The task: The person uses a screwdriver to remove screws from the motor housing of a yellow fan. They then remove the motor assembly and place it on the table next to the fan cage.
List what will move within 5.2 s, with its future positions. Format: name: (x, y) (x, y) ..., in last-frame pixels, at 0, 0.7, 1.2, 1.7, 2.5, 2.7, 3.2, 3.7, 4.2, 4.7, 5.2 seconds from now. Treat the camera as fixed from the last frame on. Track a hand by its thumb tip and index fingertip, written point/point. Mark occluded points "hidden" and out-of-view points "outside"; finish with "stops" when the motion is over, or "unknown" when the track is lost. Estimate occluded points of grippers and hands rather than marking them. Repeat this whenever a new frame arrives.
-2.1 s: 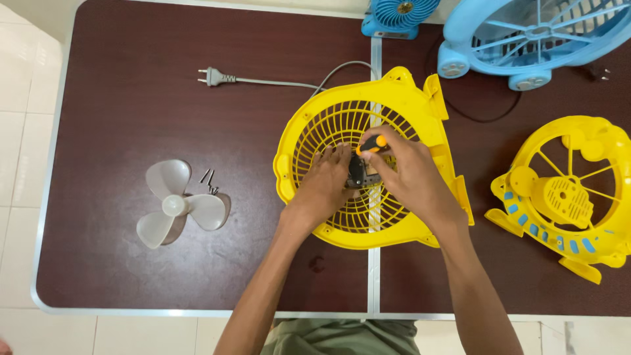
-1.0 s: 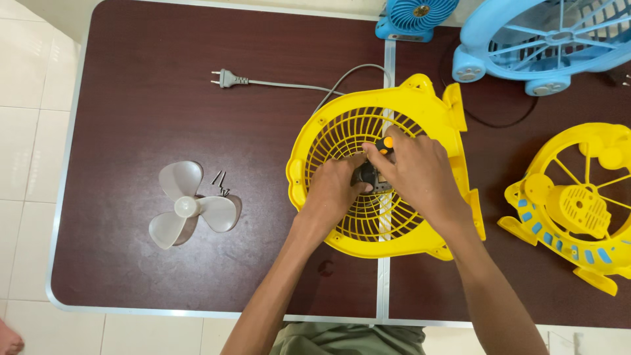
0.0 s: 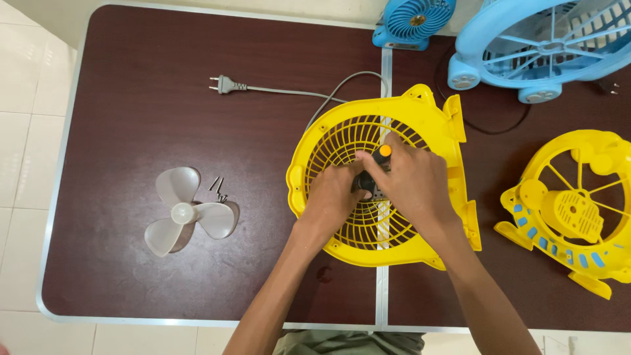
right hand: (360, 156)/(389, 152) (363, 172)/(380, 162) (365, 159)/(389, 151) (369, 167)/(386, 157) (377, 161)/(385, 141) (368, 158)/(373, 140) (376, 161)/(368, 139) (366, 161)/(371, 133) (378, 161)/(385, 134) (385, 162)/(395, 136) (376, 166)/(389, 141)

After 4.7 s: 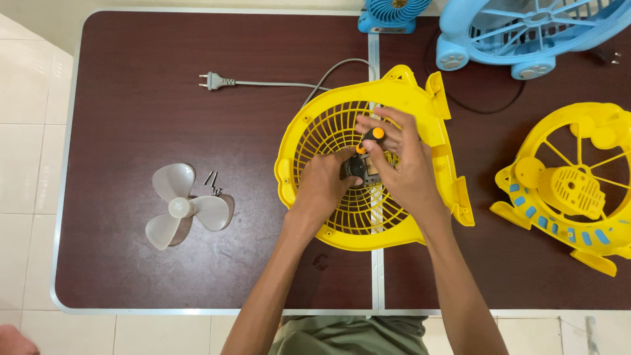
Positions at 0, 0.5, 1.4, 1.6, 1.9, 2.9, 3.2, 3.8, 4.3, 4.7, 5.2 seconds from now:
black and orange screwdriver: (371, 140) (370, 139) (364, 143) (367, 143) (374, 141) (364, 140) (365, 143) (364, 148) (360, 146) (365, 138) (355, 139)
left hand: (361, 182)/(355, 150) (360, 182)/(354, 152) (359, 181)/(353, 152) (360, 182)/(355, 153) (359, 182)/(353, 151) (357, 150)/(356, 120) (363, 156)/(358, 130) (361, 158)/(354, 136) (357, 156)/(351, 139) (361, 153)/(356, 125) (357, 155)/(357, 128)
right hand: (369, 145)/(378, 118) (360, 149)/(370, 123) (368, 148)/(367, 129) (362, 149)/(376, 138) (372, 144)/(386, 127) (370, 144)/(372, 128) (357, 155)/(370, 130) (353, 155)/(357, 135) (356, 157)/(364, 134) (367, 148)/(370, 118) (355, 153)/(380, 109)

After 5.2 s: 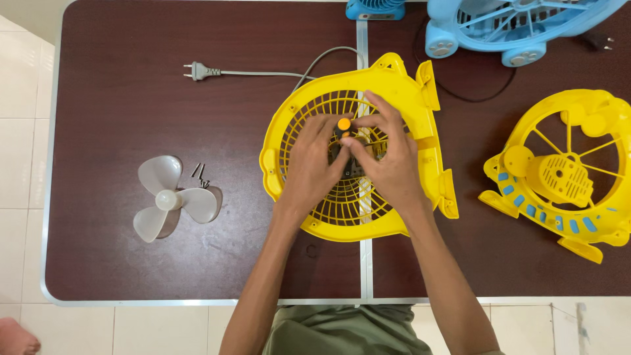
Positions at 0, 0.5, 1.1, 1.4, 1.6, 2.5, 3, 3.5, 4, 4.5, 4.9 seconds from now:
black and orange screwdriver: (344, 129) (362, 131) (365, 126) (372, 123) (362, 124) (217, 165) (207, 163) (328, 126) (365, 161) stops
long metal screw: hidden hidden hidden hidden (332, 136) (210, 163) (211, 169) (212, 174) stops
left hand: (347, 145)/(346, 118) (349, 147)/(345, 132) (340, 151)/(339, 144) (344, 142)/(342, 136) (333, 136)/(330, 126) (189, 173)/(189, 163) (188, 162)/(189, 153) (282, 149)/(283, 135) (344, 167)/(352, 153) stops
right hand: (345, 143)/(368, 97) (349, 141)/(357, 113) (358, 132)/(369, 100) (365, 125)/(378, 98) (357, 127)/(370, 104) (210, 171)/(223, 157) (202, 168)/(205, 152) (322, 128)/(336, 104) (353, 166)/(365, 149) (354, 169)/(364, 150) (353, 170)/(360, 153)

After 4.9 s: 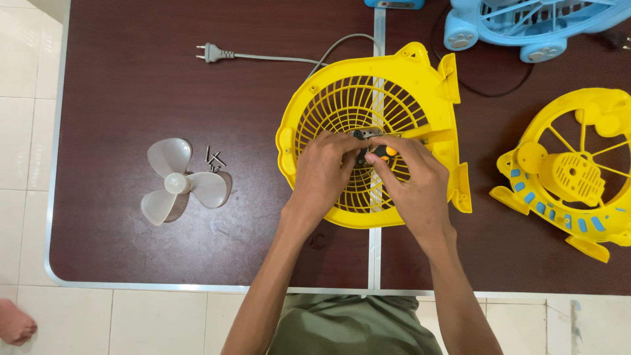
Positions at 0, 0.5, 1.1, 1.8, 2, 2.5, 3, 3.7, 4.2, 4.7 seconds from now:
left hand: (355, 153)/(367, 141) (355, 151)/(368, 140) (357, 150)/(366, 141) (356, 150)/(367, 141) (356, 151)/(367, 141) (358, 151)/(365, 142) (380, 168)/(390, 141) (378, 170)/(385, 139) (385, 170)/(388, 150) (389, 170)/(378, 146)
right hand: (369, 159)/(377, 141) (368, 159)/(377, 140) (368, 158)/(376, 140) (370, 153)/(382, 135) (375, 146)/(387, 131) (365, 166)/(376, 146) (373, 164)/(384, 144) (376, 169)/(382, 146) (376, 170)/(384, 149) (376, 170)/(384, 138)

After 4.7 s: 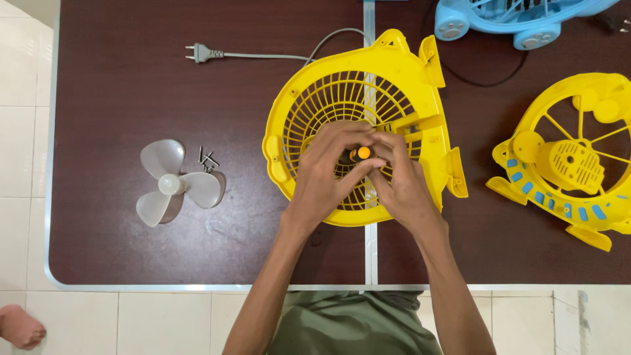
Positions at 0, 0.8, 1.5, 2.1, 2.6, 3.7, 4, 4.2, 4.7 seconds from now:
left hand: (380, 164)/(367, 140) (380, 170)/(360, 152) (377, 167)/(365, 149) (364, 163)/(372, 137) (375, 168)/(375, 138) (371, 168)/(359, 147) (371, 176)/(371, 139) (364, 170)/(368, 145) (365, 170)/(370, 134)
right hand: (368, 165)/(375, 132) (356, 170)/(380, 121) (360, 173)/(369, 119) (358, 168)/(368, 119) (360, 167)/(381, 126) (357, 175)/(369, 121) (362, 170)/(378, 120) (361, 170)/(371, 121) (359, 169)/(377, 131)

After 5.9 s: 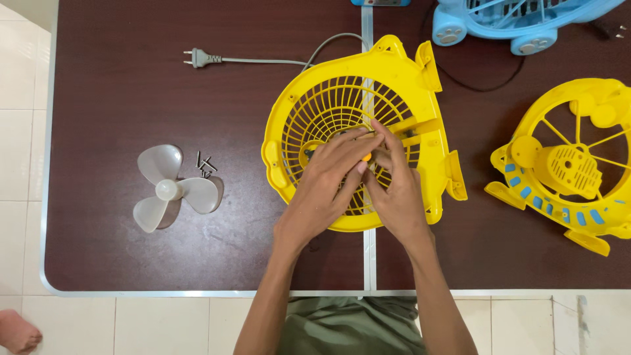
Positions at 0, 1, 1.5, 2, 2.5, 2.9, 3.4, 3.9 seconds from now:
black and orange screwdriver: (366, 157) (370, 153) (366, 157) (369, 157) (376, 151) (388, 152) stops
left hand: (366, 166)/(377, 140) (382, 178)/(376, 139) (380, 170)/(360, 137) (371, 173)/(371, 135) (367, 161)/(366, 139) (348, 168)/(361, 148) (346, 161)/(351, 158) (338, 166)/(359, 143)
right hand: (359, 169)/(374, 122) (369, 169)/(378, 128) (360, 175)/(375, 128) (365, 173)/(372, 128) (363, 165)/(371, 144) (376, 159)/(383, 142) (377, 157)/(386, 143) (373, 157)/(386, 147)

